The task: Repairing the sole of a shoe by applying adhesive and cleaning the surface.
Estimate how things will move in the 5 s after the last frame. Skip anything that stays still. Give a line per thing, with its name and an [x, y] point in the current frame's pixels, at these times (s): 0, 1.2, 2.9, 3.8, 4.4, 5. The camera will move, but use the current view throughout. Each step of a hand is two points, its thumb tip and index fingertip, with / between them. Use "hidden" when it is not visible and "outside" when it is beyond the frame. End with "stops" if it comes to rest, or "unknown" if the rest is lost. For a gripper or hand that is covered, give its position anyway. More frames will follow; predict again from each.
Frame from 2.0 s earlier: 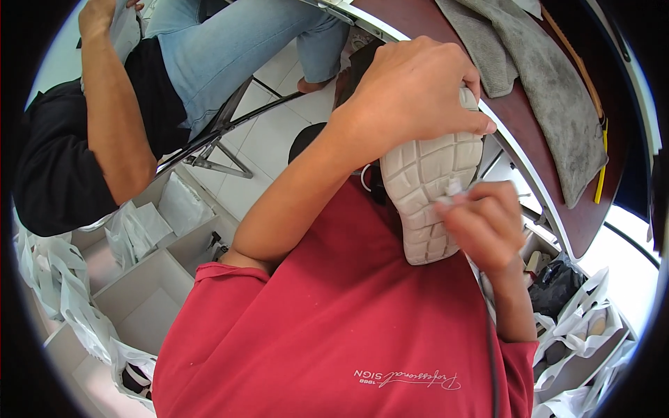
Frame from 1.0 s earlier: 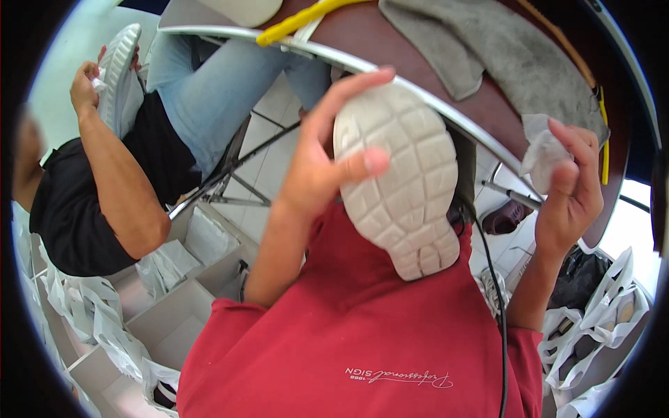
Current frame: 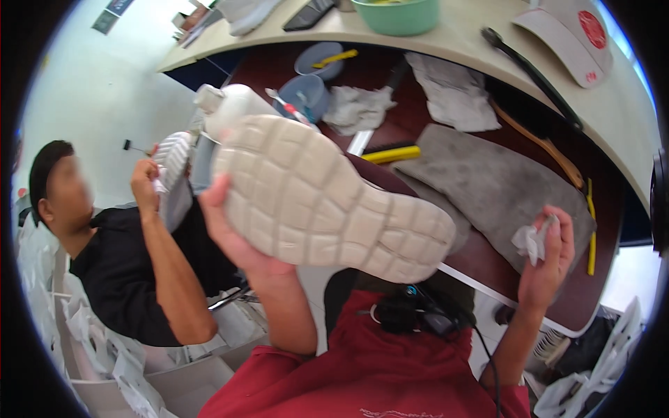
maroon sneaker with white sole: [329, 204] [336, 199] [341, 169] [346, 180] [343, 181] [310, 210]
crumpled white wipe: [531, 241] [522, 240] [438, 207] [429, 224] [478, 184] [471, 220]
left hand: [206, 186]/[236, 138] [230, 173]/[260, 123] [367, 96]/[331, 61] [375, 114]/[341, 70] [354, 121]/[323, 82] [270, 177]/[233, 141]
right hand: [554, 224]/[544, 208] [543, 227]/[536, 215] [406, 197]/[421, 193] [410, 220]/[422, 216] [452, 199]/[468, 195] [458, 210]/[471, 209]

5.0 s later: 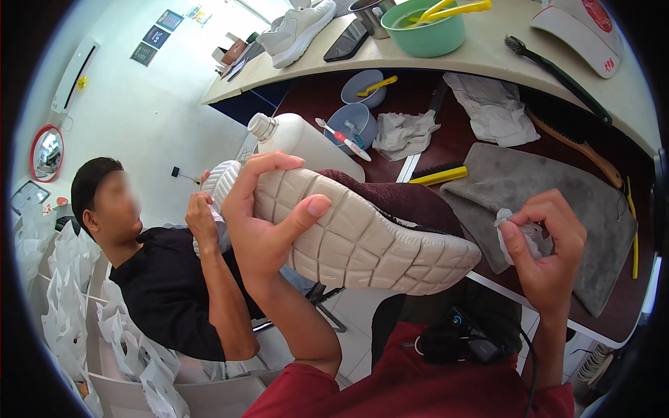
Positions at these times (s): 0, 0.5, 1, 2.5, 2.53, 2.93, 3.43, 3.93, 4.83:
maroon sneaker with white sole: [366, 232] [345, 285] [528, 238] [547, 233] stops
crumpled white wipe: [520, 236] [541, 225] [576, 133] outside outside hidden [569, 10] outside [570, 38]
left hand: [328, 199]/[291, 165] [345, 257]/[295, 203] [464, 206]/[446, 186] outside unknown
right hand: [507, 226]/[519, 224] [535, 225]/[549, 221] [602, 131]/[601, 95] unknown

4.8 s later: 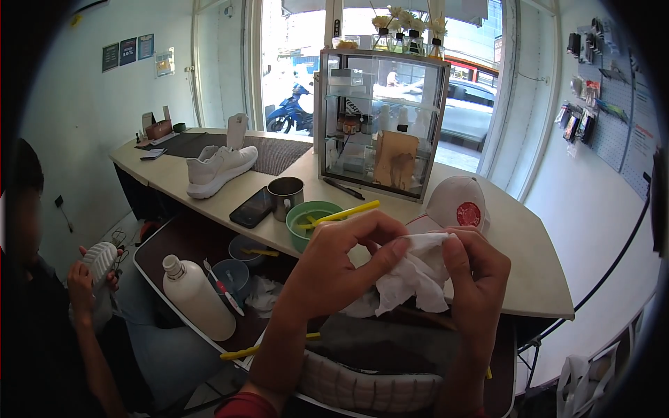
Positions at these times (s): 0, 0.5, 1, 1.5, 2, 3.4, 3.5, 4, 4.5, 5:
crumpled white wipe: [415, 272] [418, 288] [419, 286] [409, 268] [406, 274] [395, 259] [381, 273] [400, 297] [388, 271] [362, 276]
left hand: [404, 251]/[399, 241] [407, 273]/[417, 257] [413, 295]/[419, 254] [399, 279]/[409, 233] [400, 275]/[417, 229] [287, 363]/[338, 308] [226, 323]/[306, 263] [431, 302]/[433, 291] [366, 249]/[393, 260] [365, 254]/[393, 207]
right hand: [445, 241]/[437, 241] [448, 240]/[434, 240] [455, 239]/[444, 233] [442, 267]/[444, 249] [428, 265]/[430, 256] [434, 258]/[436, 244] [427, 262]/[429, 250] [409, 288]/[431, 282] [392, 284]/[402, 273] [382, 294]/[375, 284]

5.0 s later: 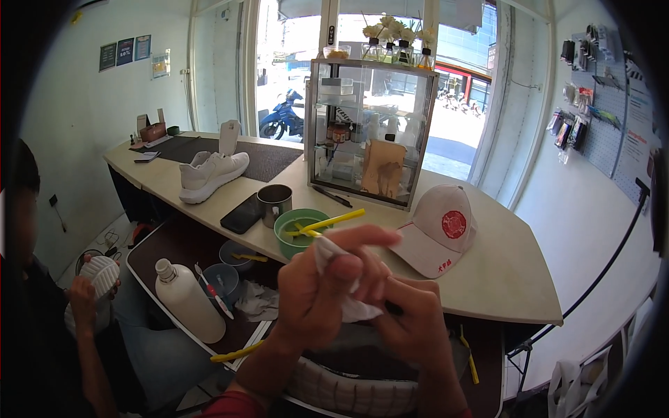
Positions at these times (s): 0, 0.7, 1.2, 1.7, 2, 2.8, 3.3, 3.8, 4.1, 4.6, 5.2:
crumpled white wipe: [343, 282] [411, 279] [422, 273] [462, 252] [421, 262] [378, 318] [362, 323] [359, 324] stops
white plastic bottle: [190, 303] [190, 303] [190, 303] [190, 303] [192, 299] [288, 306] [279, 303] [275, 299] [274, 295] [271, 294] [270, 309]
left hand: [341, 263]/[372, 218] [413, 286]/[425, 247] [403, 290]/[408, 277] [192, 296]/[142, 270] [215, 298]/[168, 268] [296, 318]/[288, 277] [296, 320]/[302, 286] [287, 312]/[306, 288] [285, 310]/[309, 287] [281, 304]/[311, 287] [285, 330]/[288, 286]
right hand: [364, 300]/[357, 290] [450, 275]/[432, 266] [445, 268]/[410, 260] [477, 233]/[449, 218] [422, 263]/[413, 240] [365, 319]/[363, 313] [354, 325]/[351, 319] [351, 326]/[347, 319] stops

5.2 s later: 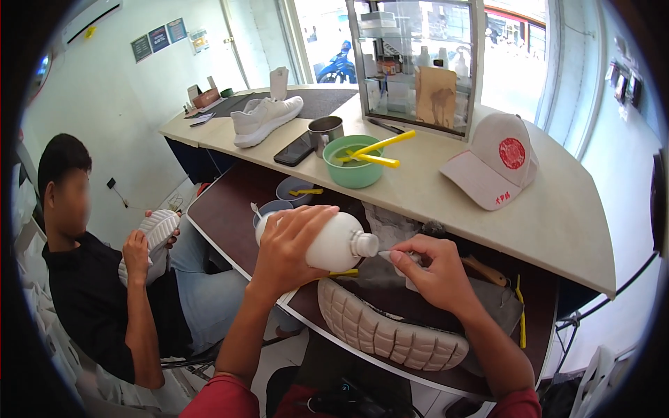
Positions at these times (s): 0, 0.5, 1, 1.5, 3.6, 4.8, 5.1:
maroon sneaker with white sole: [391, 327] [391, 327] [391, 327] [378, 320] [392, 341] [408, 359] [408, 359]
crumpled white wipe: [406, 261] [411, 265] [453, 256] [477, 321] [441, 324] [390, 361] [393, 364]
white plastic bottle: [317, 239] [219, 243] [229, 232] stops
left hand: [332, 263]/[334, 212] [244, 247]/[205, 216] [233, 227]/[202, 216] [347, 314]/[321, 273] [368, 382]/[354, 305] [379, 399]/[368, 336] [382, 399]/[368, 340]
right hand: [393, 258]/[394, 254] [399, 261]/[400, 257] [445, 241]/[441, 243] [475, 305]/[479, 295] [433, 325]/[441, 310] [384, 367]/[384, 360] [388, 367]/[387, 363]

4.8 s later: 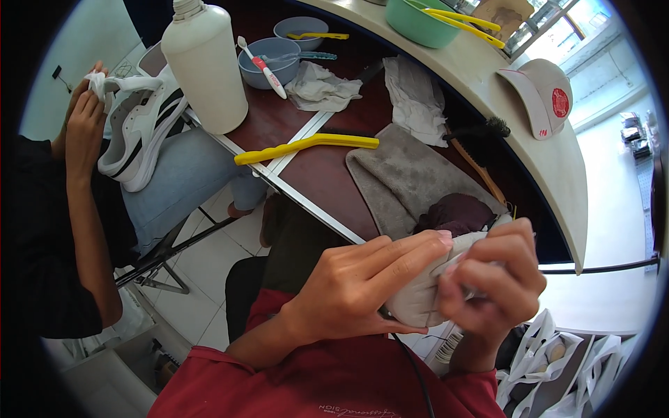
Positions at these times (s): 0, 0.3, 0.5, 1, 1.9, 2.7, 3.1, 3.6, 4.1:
crumpled white wipe: [460, 272] [462, 276] [468, 272] [516, 255] [477, 262] [429, 304] [467, 289] [420, 318] [419, 325]
left hand: [419, 317]/[446, 237] [423, 318]/[442, 241] [420, 317]/[435, 237] [408, 315]/[424, 224] [403, 317]/[420, 231] [407, 316]/[432, 229] [401, 313]/[430, 228] [408, 306]/[429, 212] [412, 302]/[431, 215]
right hand: [443, 278]/[460, 270] [447, 279]/[462, 274] [451, 278]/[467, 271] [505, 256]/[515, 252] [457, 257]/[471, 251] [430, 303]/[444, 301] [442, 290]/[457, 285] [417, 321]/[431, 317] [405, 321]/[420, 317]

